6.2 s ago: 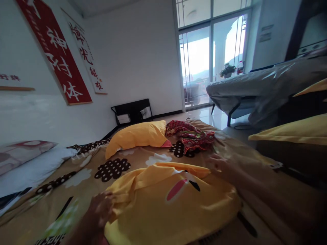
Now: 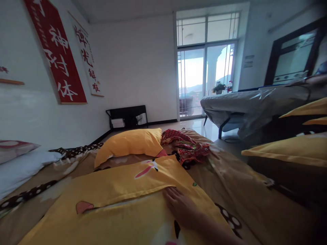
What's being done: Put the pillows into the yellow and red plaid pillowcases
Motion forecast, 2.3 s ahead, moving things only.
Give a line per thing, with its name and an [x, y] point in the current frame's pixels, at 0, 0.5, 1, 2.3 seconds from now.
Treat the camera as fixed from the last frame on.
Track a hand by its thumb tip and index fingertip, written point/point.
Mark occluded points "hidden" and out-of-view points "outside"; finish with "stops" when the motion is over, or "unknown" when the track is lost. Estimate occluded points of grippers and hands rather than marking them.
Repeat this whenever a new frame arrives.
yellow rabbit-print pillowcase: [130, 204] [134, 210] [132, 219] [134, 202]
right hand: [168, 201]/[161, 191] outside/[162, 239] [181, 201]/[172, 190] [145, 171]/[144, 165]

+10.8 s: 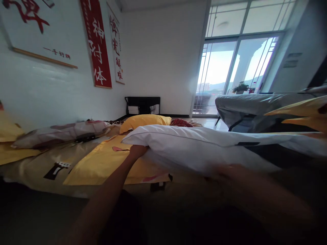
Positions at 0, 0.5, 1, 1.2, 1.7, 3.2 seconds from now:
white pillow: hidden hidden [210, 146] [209, 139] [199, 135] [183, 128]

